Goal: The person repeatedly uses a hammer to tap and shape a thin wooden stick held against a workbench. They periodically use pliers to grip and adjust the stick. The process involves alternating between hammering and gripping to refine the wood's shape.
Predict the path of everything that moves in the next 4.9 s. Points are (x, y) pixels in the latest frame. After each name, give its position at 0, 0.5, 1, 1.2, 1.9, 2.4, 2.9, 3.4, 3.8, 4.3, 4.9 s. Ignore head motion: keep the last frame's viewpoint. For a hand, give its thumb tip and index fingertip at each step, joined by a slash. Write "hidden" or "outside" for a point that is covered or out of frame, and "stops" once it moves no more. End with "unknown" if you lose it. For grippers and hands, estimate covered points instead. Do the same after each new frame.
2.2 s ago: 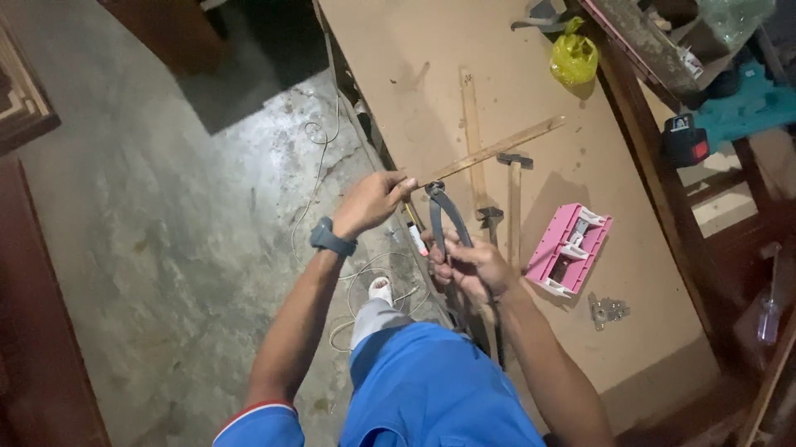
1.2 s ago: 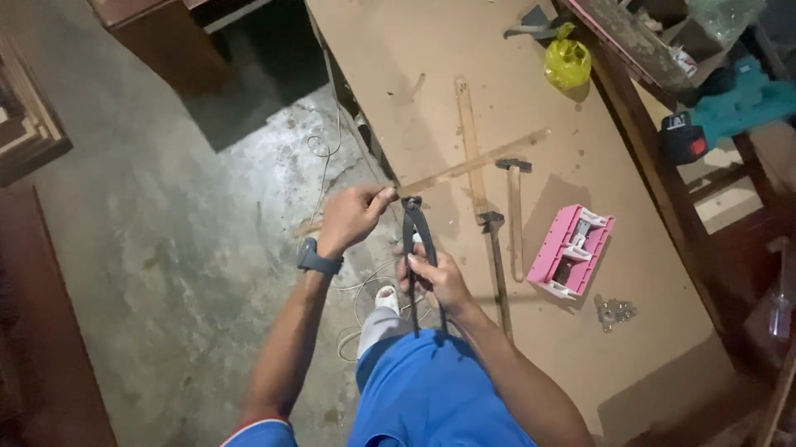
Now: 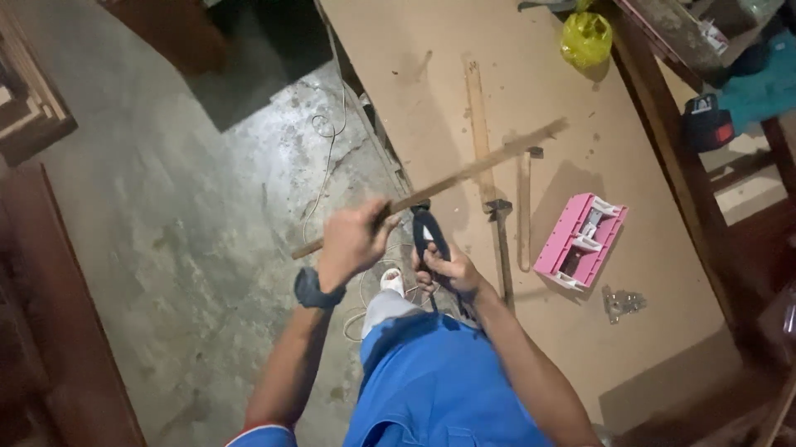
thin reddish-brown wooden stick: (429, 192) (421, 187) (415, 175) (419, 184) (464, 214) (476, 232) (473, 254) (474, 253) (477, 239) (460, 221) (420, 226)
black long-handled pincers: (434, 252) (447, 254) (467, 249) (484, 252) (492, 289) (503, 301) (509, 319) (508, 327) (518, 299) (582, 356) (578, 343)
left hand: (397, 221)/(390, 212) (392, 201)/(390, 231) (405, 200)/(400, 231) (409, 200)/(407, 238) (444, 232)/(453, 221) (449, 250)/(459, 238) (454, 270)/(467, 260) (452, 267)/(461, 255) (467, 241)/(470, 263) (450, 225)/(463, 267) (414, 220)/(438, 227)
right hand: (416, 251)/(419, 262) (427, 233)/(434, 243) (452, 240)/(453, 262) (471, 240)/(472, 259) (492, 295)/(455, 272) (499, 297)/(463, 289) (499, 309)/(470, 304) (493, 311)/(484, 326) (500, 288)/(503, 284) (564, 353)/(589, 342) (517, 322)/(524, 314)

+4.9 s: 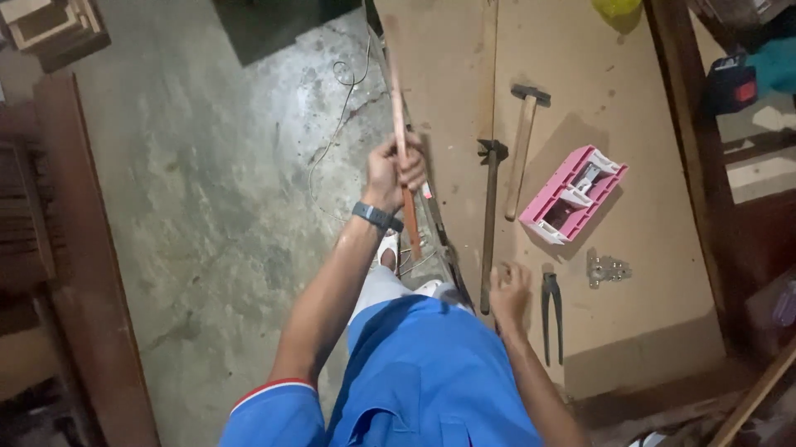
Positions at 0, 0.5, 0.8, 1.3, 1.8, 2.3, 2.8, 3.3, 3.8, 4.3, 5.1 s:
thin reddish-brown wooden stick: (400, 142) (329, 88) (324, 94) (333, 113) (338, 126) (356, 184) (364, 191) (370, 193) (372, 192) stops
claw hammer with long dark handle: (489, 221) (489, 221) (489, 221) (489, 221) (489, 221) (481, 208) (476, 211) (444, 179) (442, 181) (437, 176) (426, 166)
left hand: (396, 135)/(417, 144) (334, 102)/(367, 102) (329, 101)/(356, 108) (340, 104)/(357, 117) (395, 141)/(399, 111) (388, 152)/(384, 173) (390, 159)/(390, 177) (393, 160)/(396, 174) stops
right hand: (493, 271)/(502, 264) (443, 195)/(425, 186) (445, 183)/(427, 176) (456, 171)/(437, 167) (452, 155)/(442, 147) (472, 200)/(503, 184) (484, 198)/(478, 207) (456, 180)/(452, 191) (457, 188)/(456, 203) stops

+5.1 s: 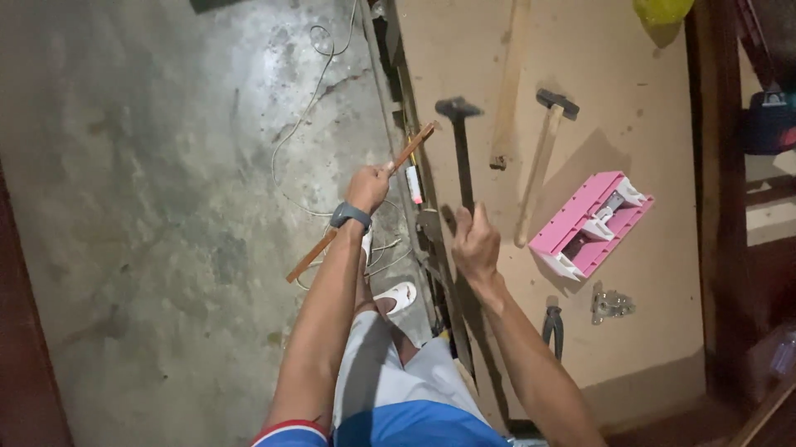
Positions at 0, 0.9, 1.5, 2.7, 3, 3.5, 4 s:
thin reddish-brown wooden stick: (361, 201) (366, 191) (388, 254) (479, 173) (493, 168) (510, 168) (541, 199)
black long-handled pincers: (555, 333) (555, 333) (556, 352) (677, 320) (689, 315) (710, 316) (604, 286)
claw hammer with long dark handle: (468, 204) (529, 242) (544, 261) stops
left hand: (386, 168)/(388, 178) (375, 157)/(377, 191) (416, 215)/(414, 235) (529, 178)/(560, 155) (546, 174)/(570, 152) (562, 176)/(578, 165) (624, 216)/(616, 212)
right hand: (467, 211)/(460, 221) (512, 244)/(515, 243) (540, 345)/(577, 342) (673, 431)/(592, 305) (681, 418)/(607, 288) (693, 415)/(632, 284) (582, 307)/(549, 283)

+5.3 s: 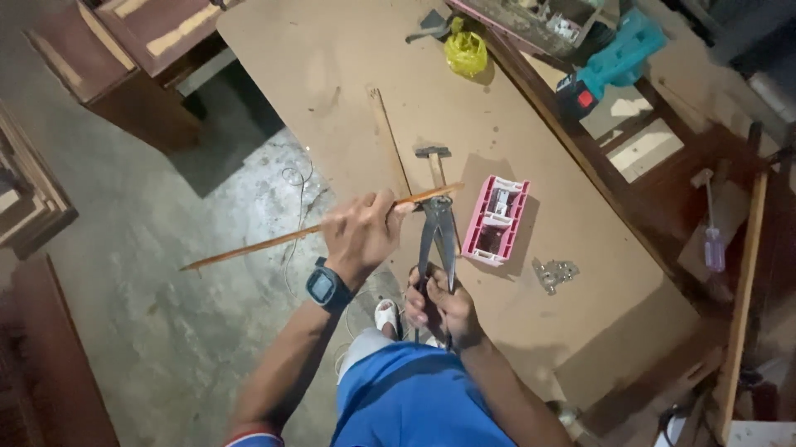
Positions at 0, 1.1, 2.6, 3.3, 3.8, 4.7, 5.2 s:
thin reddish-brown wooden stick: (323, 227) (320, 241) (314, 266) (314, 261) (321, 263) stops
black long-handled pincers: (437, 262) (458, 272) (547, 324) stops
claw hammer with long dark handle: (440, 255) (440, 255) (440, 255) (392, 250) (372, 227) (382, 235) (392, 225)
left hand: (407, 202)/(386, 215) (378, 235)/(400, 215) (339, 216)/(343, 213) (341, 210)/(341, 214) (344, 209)/(347, 211) (341, 211)/(343, 215) (343, 211)/(343, 217)
right hand: (429, 279)/(412, 279) (461, 294)/(449, 302) (518, 328)/(521, 310) (406, 260)/(407, 268) (382, 235)/(386, 242) (380, 236)/(393, 235) (391, 228)/(400, 236)

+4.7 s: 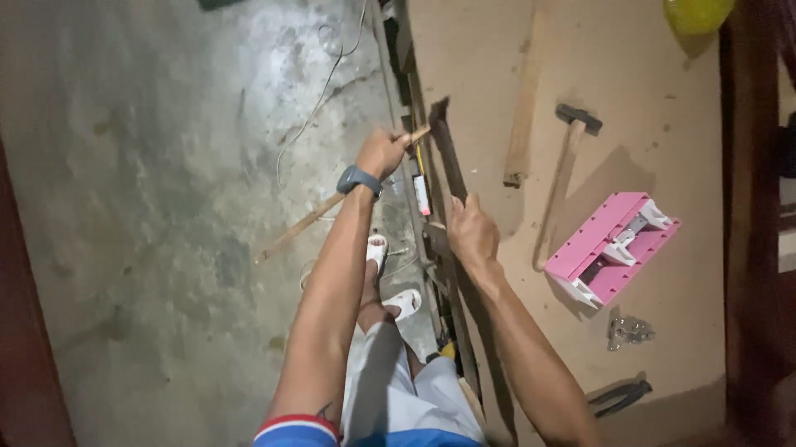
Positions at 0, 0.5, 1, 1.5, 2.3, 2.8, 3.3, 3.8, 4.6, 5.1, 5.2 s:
thin reddish-brown wooden stick: (345, 194) (350, 191) (345, 161) (465, 129) (543, 128) (667, 315) (569, 411) (573, 276) (623, 229) (678, 245) (673, 244)
black long-handled pincers: (614, 400) (614, 400) (614, 400) (609, 402) outside hidden hidden outside outside outside outside
claw hammer with long dark handle: (463, 204) (480, 196) (520, 239) stops
left hand: (411, 135)/(406, 138) (413, 135)/(405, 141) (427, 134)/(426, 119) (551, 104)/(552, 98) (689, 95)/(732, 49) outside (737, 408)/outside (716, 300)/(665, 281) (781, 331)/(768, 287) outside/(787, 326) outside/(789, 321)
right hand: (455, 200)/(466, 202) (477, 198)/(476, 209) (517, 311)/(525, 293) (555, 378)/(584, 386) (587, 413)/(610, 397) outside outside (682, 440)/(652, 413) (685, 424)/(661, 391) (676, 418)/(659, 387) (666, 408)/(657, 382)

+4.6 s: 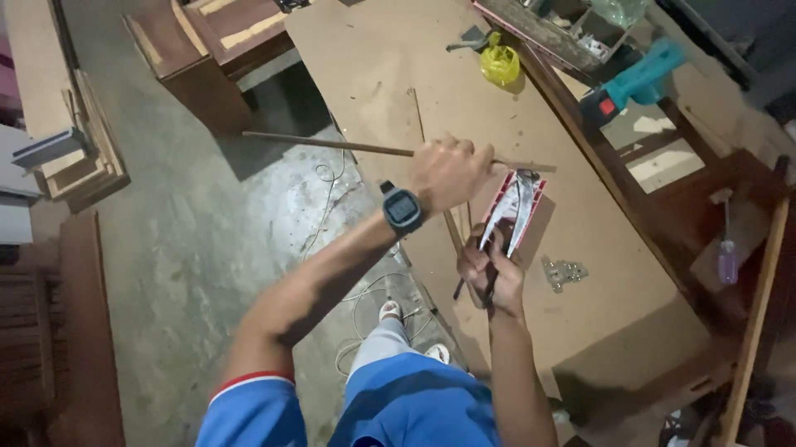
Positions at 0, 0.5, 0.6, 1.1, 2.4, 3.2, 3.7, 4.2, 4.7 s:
thin reddish-brown wooden stick: (399, 153) (412, 146) (411, 147) (412, 155) (336, 160) (337, 220) (348, 239) (356, 248) (339, 240)
black long-handled pincers: (502, 230) (504, 230) (501, 227) (490, 202) (496, 255) (508, 265) (518, 284) (501, 281) (501, 281)
left hand: (492, 170)/(485, 157) (504, 171)/(491, 166) (502, 168)/(492, 164) (501, 154)/(485, 154) (330, 153)/(324, 146) (312, 215)/(309, 221) (321, 247)/(323, 255) (338, 273)/(348, 275) (343, 227)/(350, 241)
right hand: (493, 242)/(476, 231) (495, 245)/(478, 232) (489, 243)/(476, 230) (469, 214)/(462, 205) (491, 278)/(483, 260) (498, 283)/(505, 272) (507, 301)/(530, 289) (364, 224)/(363, 230) (365, 218)/(371, 217)

